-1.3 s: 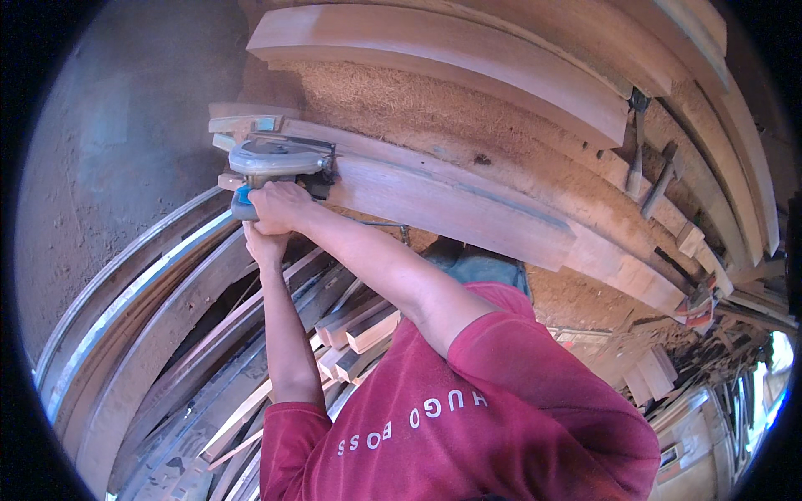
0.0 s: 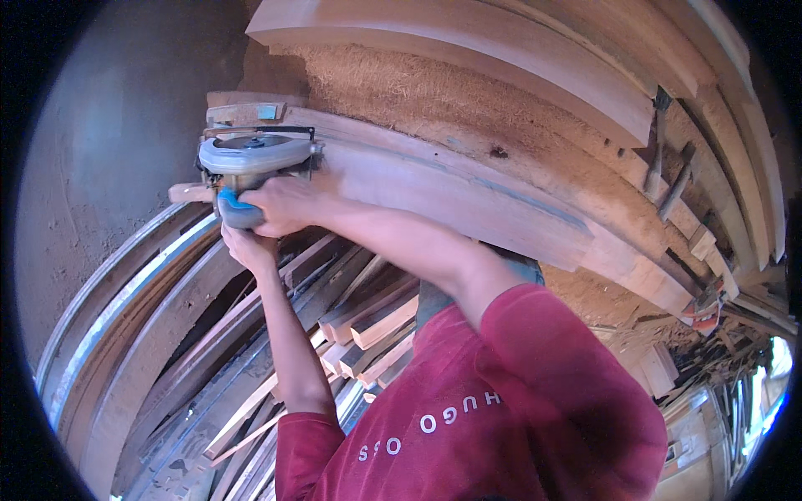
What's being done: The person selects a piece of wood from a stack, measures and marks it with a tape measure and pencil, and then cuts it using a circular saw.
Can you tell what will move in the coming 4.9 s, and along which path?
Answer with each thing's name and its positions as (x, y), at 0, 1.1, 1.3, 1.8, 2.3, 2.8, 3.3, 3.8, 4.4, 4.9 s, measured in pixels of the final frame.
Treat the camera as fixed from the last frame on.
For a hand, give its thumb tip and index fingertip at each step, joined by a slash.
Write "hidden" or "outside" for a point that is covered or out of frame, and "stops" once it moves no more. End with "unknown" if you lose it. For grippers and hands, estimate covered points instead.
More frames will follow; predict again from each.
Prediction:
blue circular saw: (251, 169) (632, 382) (599, 364) (560, 330) (563, 323) (565, 319) (566, 321) (564, 328) (561, 343) (559, 356)
wooden plank with one dark grey face: (449, 200) (431, 188) (434, 196) (602, 297) (556, 294) (513, 229) (503, 192) (503, 223) (427, 204) (404, 204)
left hand: (268, 214)/(234, 207) (524, 241)/(557, 200) (518, 248)/(550, 207) (583, 361)/(660, 335) unknown
right hand: (260, 232)/(249, 211) (615, 393)/(621, 390) (590, 372)/(594, 369) (561, 334)/(570, 334) (564, 323)/(563, 321) (560, 317)/(563, 317) (559, 316)/(565, 317) (559, 327)/(564, 327) (560, 345)/(562, 346) (562, 370)/(562, 369)

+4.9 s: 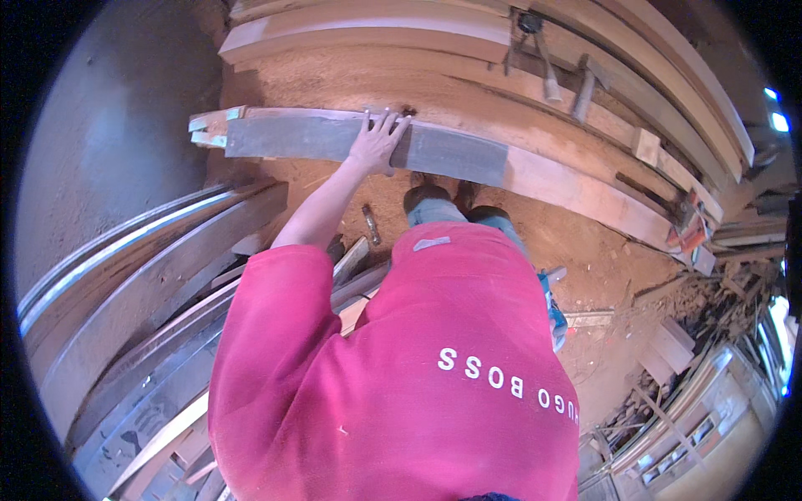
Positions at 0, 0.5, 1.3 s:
blue circular saw: (553, 313) (629, 293) (563, 207)
wooden plank with one dark grey face: (363, 140) (382, 144) (426, 155)
left hand: (390, 173)/(408, 118) (445, 178)/(465, 131) (558, 253)/(532, 226)
right hand: (561, 326)/(561, 328) (621, 314)/(624, 313) (579, 229)/(570, 204)

